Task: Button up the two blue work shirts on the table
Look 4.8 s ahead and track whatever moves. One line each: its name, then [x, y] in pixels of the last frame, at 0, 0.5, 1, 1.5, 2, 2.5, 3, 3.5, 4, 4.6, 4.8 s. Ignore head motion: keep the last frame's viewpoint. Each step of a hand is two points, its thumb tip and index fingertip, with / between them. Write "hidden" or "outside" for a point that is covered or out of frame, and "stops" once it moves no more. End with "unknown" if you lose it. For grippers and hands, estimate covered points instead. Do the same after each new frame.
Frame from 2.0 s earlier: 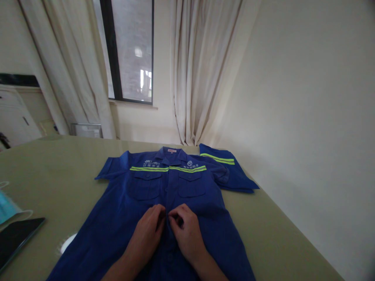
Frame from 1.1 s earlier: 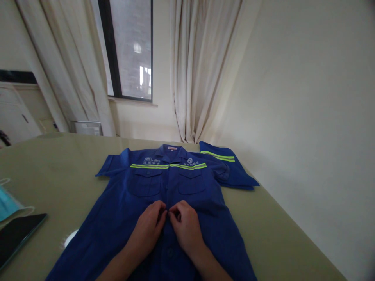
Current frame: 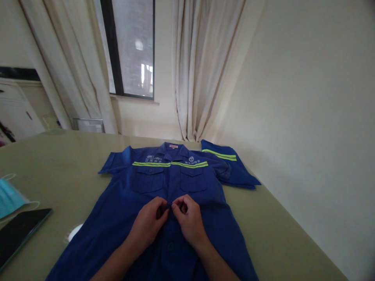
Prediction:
blue short-sleeved work shirt with reflective stripes: [170, 205] [171, 207] [166, 220] [170, 214] [168, 214] [169, 215] [168, 216] [169, 215] [169, 214] stops
left hand: [168, 209]/[168, 211] [164, 201]/[168, 204] [157, 222]/[166, 206] [166, 202]/[171, 198] [165, 200]/[168, 201] [165, 200]/[169, 201] [165, 198]/[168, 200] [168, 197]/[167, 195] [169, 203]/[167, 200] [168, 205]/[170, 199] [171, 203]/[172, 197]
right hand: [174, 204]/[173, 206] [180, 208]/[172, 204] [170, 205]/[176, 202] [178, 203]/[175, 201] [174, 206]/[169, 199] [173, 202]/[168, 202] [170, 197]/[169, 197] [171, 200]/[171, 199] [173, 198]/[172, 200] [172, 194]/[172, 199] [173, 194]/[172, 199]

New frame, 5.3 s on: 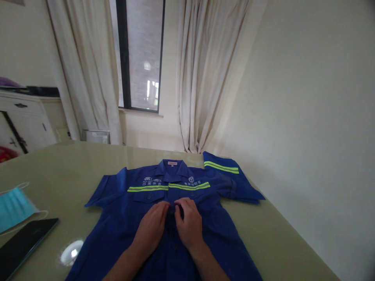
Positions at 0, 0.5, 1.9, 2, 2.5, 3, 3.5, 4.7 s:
blue short-sleeved work shirt with reflective stripes: [171, 226] [168, 247] [174, 239] [174, 239] [172, 239] [171, 242] [172, 241] [162, 239]
left hand: [167, 208]/[171, 208] [161, 246]/[168, 221] [171, 209]/[174, 208] [170, 210]/[175, 209] [166, 212]/[175, 205] [174, 206]/[174, 203] [170, 211]/[176, 202] [188, 229]/[189, 210]
right hand: [177, 206]/[173, 206] [168, 207]/[176, 204] [179, 206]/[180, 210] [179, 208]/[177, 209] [176, 210]/[173, 215] [176, 210]/[174, 211] [176, 206]/[176, 208] [216, 198]/[212, 183]

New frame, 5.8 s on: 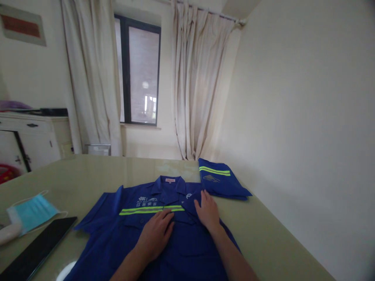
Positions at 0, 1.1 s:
left hand: [169, 219]/[173, 212] [146, 210]/[140, 202]
right hand: [198, 197]/[201, 189] [192, 202]/[194, 193]

